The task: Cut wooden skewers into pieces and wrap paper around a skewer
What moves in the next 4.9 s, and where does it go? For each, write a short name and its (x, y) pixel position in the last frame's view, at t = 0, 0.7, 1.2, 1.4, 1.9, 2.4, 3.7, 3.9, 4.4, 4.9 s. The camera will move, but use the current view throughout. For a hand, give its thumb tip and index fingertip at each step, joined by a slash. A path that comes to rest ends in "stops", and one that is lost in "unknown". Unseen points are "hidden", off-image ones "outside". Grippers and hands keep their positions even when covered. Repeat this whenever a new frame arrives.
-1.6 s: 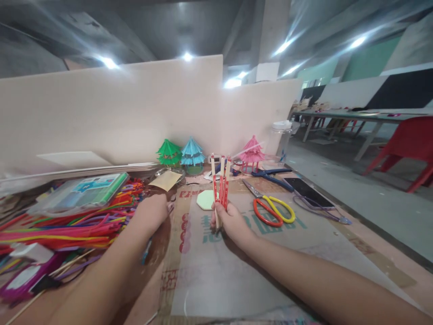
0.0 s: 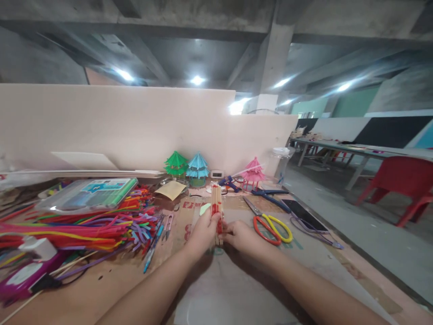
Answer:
bundle of wooden skewers: (217, 214) (232, 209) (224, 205) (222, 207) (237, 209) (221, 221) (223, 225) (219, 222) (217, 215) (220, 219)
red printed plastic wrappers: (218, 218) (230, 216) (222, 211) (219, 211) (234, 220) (222, 227) (224, 225) (224, 224) (222, 223) (220, 226)
left hand: (221, 212)/(221, 218) (235, 215)/(233, 230) (231, 212)/(229, 223) (228, 212)/(225, 221) (234, 219)/(230, 204) (221, 200)/(224, 197) (231, 206)/(231, 210) (232, 209)/(232, 220) (230, 210)/(228, 223) (220, 200)/(225, 199)
right hand: (220, 237)/(225, 248) (238, 200)/(236, 206) (226, 202)/(225, 210) (221, 208)/(219, 211) (232, 202)/(227, 211) (216, 215)/(214, 231) (210, 229)/(210, 245) (214, 231)/(210, 242) (214, 239)/(211, 245) (212, 228)/(207, 244)

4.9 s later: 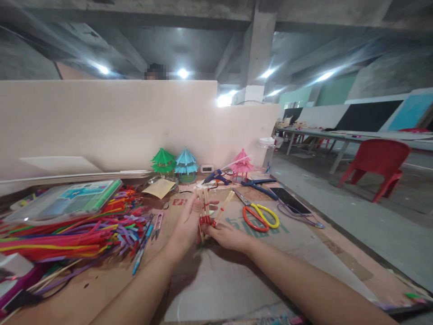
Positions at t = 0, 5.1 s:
left hand: (203, 196)/(210, 194) (217, 206)/(219, 217)

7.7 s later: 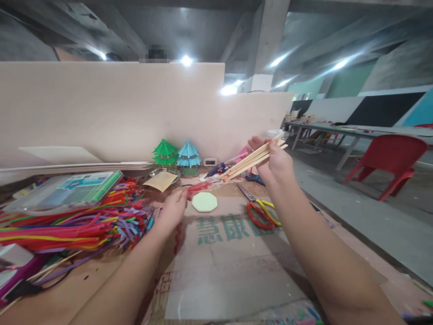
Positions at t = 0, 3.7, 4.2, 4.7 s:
bundle of wooden skewers: (252, 160) (168, 192) (192, 184) (192, 184)
dark blue pipe cutter: hidden (255, 179) (258, 180) (263, 172)
left hand: (189, 189)/(189, 198) (196, 190)/(200, 185) (191, 181)/(195, 183) (193, 155)/(196, 165)
right hand: (271, 136)/(266, 141) (252, 185)/(250, 174) (262, 185)/(264, 183) (268, 171)/(260, 171)

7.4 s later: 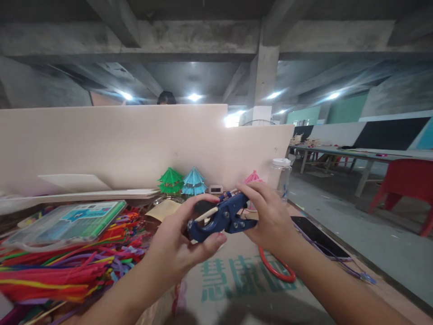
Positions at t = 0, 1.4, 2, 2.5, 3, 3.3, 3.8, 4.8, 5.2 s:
dark blue pipe cutter: (222, 218) (233, 221) (241, 229) (250, 233) (249, 230) (245, 222) (236, 213) (234, 208) (233, 208)
single wooden skewer: (206, 215) (225, 224) (234, 238) (247, 245) (243, 240) (239, 226) (228, 215) (226, 206) (225, 206)
left hand: (228, 234)/(221, 206) (211, 227)/(223, 237) (215, 232)/(237, 234) (217, 238)/(243, 236) (218, 234)/(234, 243) (217, 229)/(223, 241) (222, 224)/(223, 211) (215, 218)/(216, 231) (213, 219)/(215, 231)
right hand: (242, 211)/(234, 190) (253, 214)/(243, 196) (254, 213)/(250, 203) (259, 206)/(256, 202) (262, 206)/(259, 205) (261, 207)/(256, 208) (255, 205)/(254, 211) (252, 207)/(250, 211) (251, 207)/(249, 209)

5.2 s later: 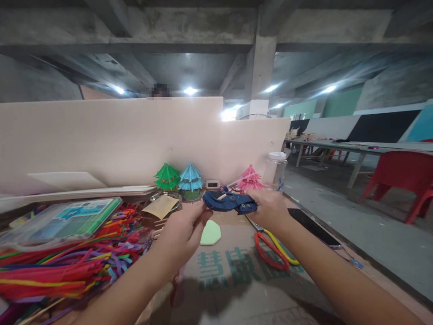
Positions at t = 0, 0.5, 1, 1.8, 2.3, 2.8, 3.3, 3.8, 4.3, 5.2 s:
dark blue pipe cutter: (229, 202) (239, 222) (240, 215) (261, 203) (266, 226) (299, 198) (302, 194) (299, 193) (301, 193) (266, 215)
single wooden skewer: (219, 200) (227, 230) (234, 216) (209, 204) (239, 203) (260, 203) (252, 202) stops
left hand: (208, 213)/(210, 226) (212, 226)/(236, 223) (217, 228)/(226, 236) (212, 207)/(217, 212) (188, 203)/(194, 199) (269, 210)/(266, 205) (205, 207)/(206, 209) (249, 208)/(246, 201) (241, 205)/(238, 199) (192, 223)/(190, 219)
right hand: (246, 201)/(244, 202) (252, 200)/(246, 189) (251, 202)/(251, 207) (248, 216)/(252, 227) (250, 237)/(250, 237) (276, 211)/(271, 212) (282, 205)/(276, 205) (278, 206)/(274, 206) (280, 206)/(274, 205) (255, 230)/(252, 226)

